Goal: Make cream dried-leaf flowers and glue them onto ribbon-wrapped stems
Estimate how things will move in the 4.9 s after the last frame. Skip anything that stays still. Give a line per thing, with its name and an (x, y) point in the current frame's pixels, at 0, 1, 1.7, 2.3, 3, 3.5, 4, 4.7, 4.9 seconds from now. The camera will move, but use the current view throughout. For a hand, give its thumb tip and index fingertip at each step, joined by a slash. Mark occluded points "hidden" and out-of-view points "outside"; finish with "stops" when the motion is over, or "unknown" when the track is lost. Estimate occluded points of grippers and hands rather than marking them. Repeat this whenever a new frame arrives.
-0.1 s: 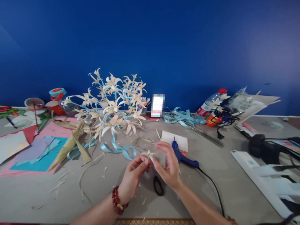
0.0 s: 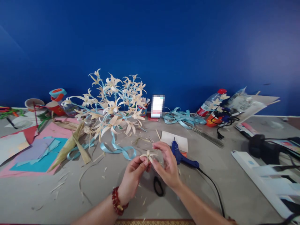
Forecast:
small cream dried-leaf flower: (149, 155) (150, 161) (151, 162) (151, 160) (152, 164) (149, 160) (145, 158) (150, 160) (151, 160)
left hand: (148, 161)/(148, 163) (149, 163)/(151, 166) (149, 163)/(151, 166) (150, 164)/(151, 164) (150, 165)/(152, 169) (146, 163)/(150, 166) (143, 161)/(146, 164) (147, 163)/(150, 165) (148, 164)/(151, 163)
right hand: (154, 159)/(155, 147) (152, 164)/(152, 159) (152, 163)/(152, 162) (153, 163)/(152, 161) (153, 166)/(153, 164) (161, 148)/(158, 146) (151, 163)/(149, 157) (149, 163)/(152, 165) (150, 163)/(153, 165)

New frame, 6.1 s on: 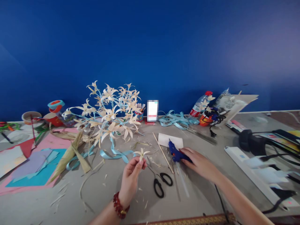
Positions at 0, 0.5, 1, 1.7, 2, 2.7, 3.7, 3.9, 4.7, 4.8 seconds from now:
blue hot glue gun: (176, 154) (198, 149) (167, 179) (167, 176) (167, 176) (166, 176) (177, 153) (173, 153) (171, 152) (171, 152)
right hand: (184, 158)/(179, 152) (186, 155)/(185, 156) (164, 181)/(168, 180) (165, 180)/(170, 181) (164, 180)/(169, 181) (163, 181)/(169, 181) (184, 158)/(180, 150) (179, 153)/(177, 149) (144, 145)/(142, 146) (149, 145)/(147, 147)

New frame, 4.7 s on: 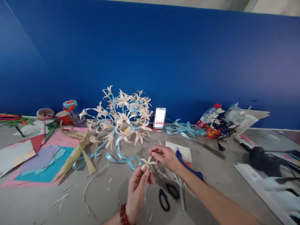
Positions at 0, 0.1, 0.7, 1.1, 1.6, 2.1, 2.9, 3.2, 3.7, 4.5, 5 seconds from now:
small cream dried-leaf flower: (148, 163) (147, 162) (148, 160) (151, 161) (152, 164) (152, 163) (152, 165) (154, 169) (155, 171) stops
cream dried-leaf petal: (150, 155) (154, 156) (156, 159) (156, 164) hidden hidden hidden hidden hidden hidden hidden
left hand: (147, 171)/(150, 174) (148, 169)/(149, 173) (149, 168)/(150, 171) (151, 168)/(152, 171) (153, 170)/(155, 174) (154, 170)/(155, 175) (152, 171)/(154, 174) (153, 174)/(154, 175) (153, 175)/(155, 178) (153, 176)/(156, 179) (153, 176)/(157, 180)
right hand: (151, 152)/(149, 153) (158, 152)/(155, 155) (160, 160)/(160, 154) (162, 165)/(160, 165) (159, 164)/(156, 164) (159, 163)/(157, 163) (159, 171)/(157, 171) (158, 173)/(157, 173) (160, 174)/(158, 174) (160, 174)/(159, 175) (161, 175)/(160, 176)

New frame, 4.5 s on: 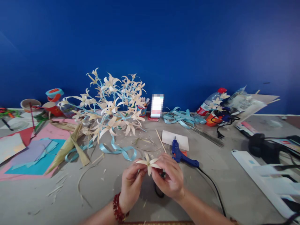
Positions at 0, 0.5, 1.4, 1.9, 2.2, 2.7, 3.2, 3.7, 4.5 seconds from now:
small cream dried-leaf flower: (149, 164) (148, 164) (147, 158) (147, 158) (146, 156) (147, 157) (145, 158) (144, 163) (147, 162)
left hand: (146, 169)/(149, 171) (146, 168)/(150, 172) (147, 167)/(149, 167) (147, 166)/(149, 167) (146, 165)/(147, 166) (147, 166)/(148, 167) (144, 164)/(146, 164) (141, 165)/(146, 165) (143, 165)/(148, 166)
right hand: (154, 166)/(152, 168) (154, 167)/(153, 169) (152, 163)/(151, 164) (152, 163)/(152, 165) (151, 163)/(151, 165) (151, 166)/(153, 172) (159, 176)/(158, 178) (190, 150)/(184, 150) (161, 171)/(164, 180)

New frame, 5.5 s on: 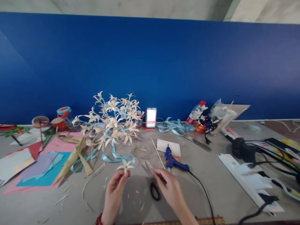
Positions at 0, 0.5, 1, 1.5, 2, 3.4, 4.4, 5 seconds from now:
small cream dried-leaf flower: (126, 167) (110, 172) (95, 181) (118, 178) (129, 168) (136, 161) stops
blue hot glue gun: (171, 159) (171, 159) (171, 159) (171, 159) (171, 159) (160, 180) stops
curled light blue ribbon: (119, 157) (119, 157) (98, 157) (126, 170) (131, 174) (127, 167) (129, 169) (129, 169)
left hand: (126, 174)/(126, 172) (114, 180)/(114, 179) (99, 188)/(99, 184) (119, 184)/(120, 184) (127, 177)/(128, 175) (134, 169)/(136, 173) stops
right hand: (155, 174)/(153, 176) (130, 166)/(129, 162) (108, 171)/(100, 171) (134, 208)/(128, 208) (180, 167)/(173, 155) (155, 182)/(156, 184) (155, 181)/(161, 186) (155, 183)/(163, 188)

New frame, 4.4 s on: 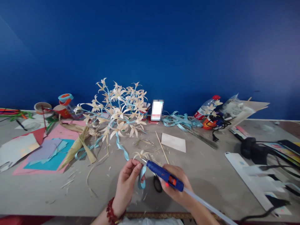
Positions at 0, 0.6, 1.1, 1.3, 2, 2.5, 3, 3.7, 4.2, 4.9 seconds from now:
blue hot glue gun: (165, 176) (165, 178) (165, 178) (166, 178) (167, 177) (166, 177) (175, 163) (180, 158) stops
right hand: (161, 177)/(167, 182) (161, 179)/(169, 184) (162, 178)/(169, 184) (162, 179)/(169, 184) (163, 179)/(169, 183) (163, 177)/(170, 183) (173, 164)/(174, 165) (165, 168)/(164, 164) (152, 167)/(152, 169) (150, 163)/(150, 162)

